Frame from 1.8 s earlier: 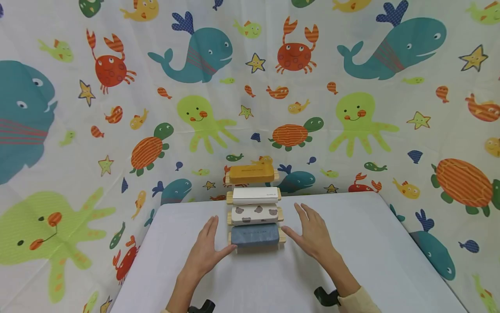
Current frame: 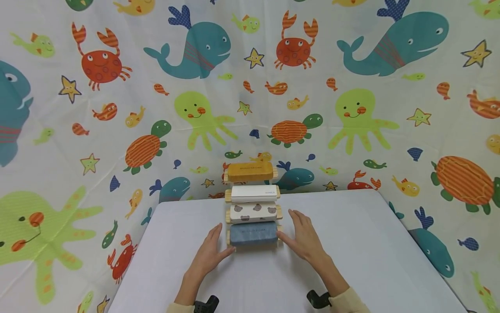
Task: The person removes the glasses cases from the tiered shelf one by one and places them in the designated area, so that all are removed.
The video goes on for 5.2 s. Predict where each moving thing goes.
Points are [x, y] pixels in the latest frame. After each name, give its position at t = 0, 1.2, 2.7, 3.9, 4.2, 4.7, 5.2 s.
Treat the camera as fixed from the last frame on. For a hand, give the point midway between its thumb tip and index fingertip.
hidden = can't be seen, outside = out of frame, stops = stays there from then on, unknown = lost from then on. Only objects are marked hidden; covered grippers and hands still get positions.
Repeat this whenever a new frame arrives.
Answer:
right hand: [279, 222] [273, 229] [268, 234] stops

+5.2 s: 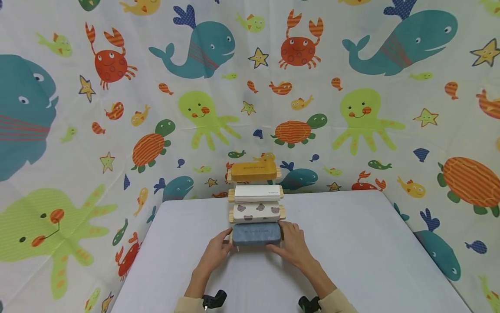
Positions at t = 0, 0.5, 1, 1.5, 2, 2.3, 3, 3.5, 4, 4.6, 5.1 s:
blue glasses case: [257, 233] [257, 233] [257, 234] [257, 235] [256, 235] [256, 235] [258, 235] [258, 238] [260, 238] [266, 239] [276, 238]
right hand: [268, 235] [269, 236] [266, 235] [266, 236] [263, 236] [264, 236] [265, 236] [264, 238] [267, 239] [273, 241] [283, 240]

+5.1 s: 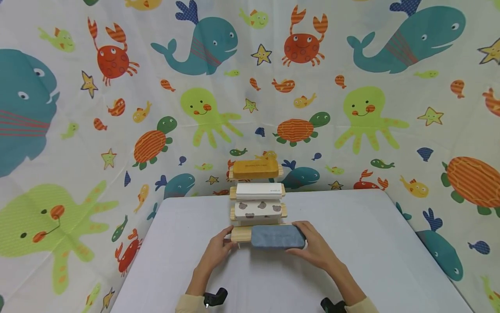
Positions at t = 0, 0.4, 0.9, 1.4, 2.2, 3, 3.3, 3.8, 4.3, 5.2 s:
blue glasses case: [278, 237] [287, 235] [298, 233] [308, 232] [319, 229] [320, 227] [320, 227] [319, 225] stops
right hand: [285, 238] [293, 237] [304, 236] [314, 235] [327, 233] [327, 231] [327, 230] [326, 227] stops

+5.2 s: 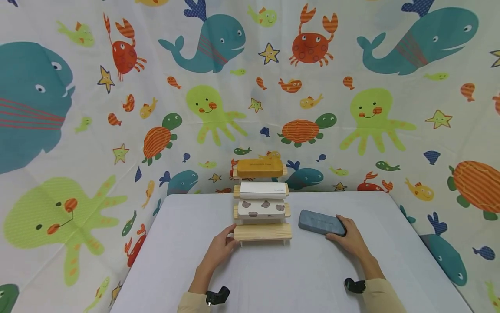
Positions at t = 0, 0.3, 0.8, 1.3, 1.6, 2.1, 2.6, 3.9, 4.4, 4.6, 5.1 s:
left hand: [232, 234] [233, 234] [232, 234] [233, 234] [233, 235] [237, 244] stops
right hand: [329, 226] [329, 226] [331, 227] [331, 223] [331, 221] [331, 220] [326, 220] [300, 221] [291, 219] [288, 218] [283, 217]

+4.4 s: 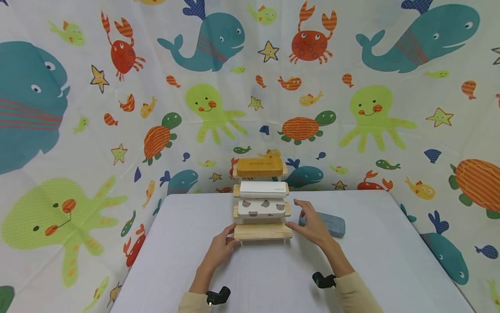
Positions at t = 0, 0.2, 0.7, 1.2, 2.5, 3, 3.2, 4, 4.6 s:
right hand: [286, 212] [283, 212] [278, 210] [274, 209] [273, 212] [267, 210] [267, 210] [268, 213] [269, 214]

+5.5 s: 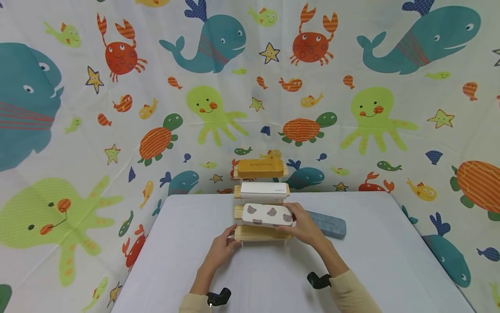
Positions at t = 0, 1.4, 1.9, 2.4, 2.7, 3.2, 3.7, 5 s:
white bear-patterned glasses case: [268, 215] [286, 220] [296, 220] [306, 222] [313, 224] [321, 230] [323, 237] [324, 242]
right hand: [275, 217] [294, 223] [304, 224] [314, 227] [321, 230] [331, 236] [332, 243] [333, 246]

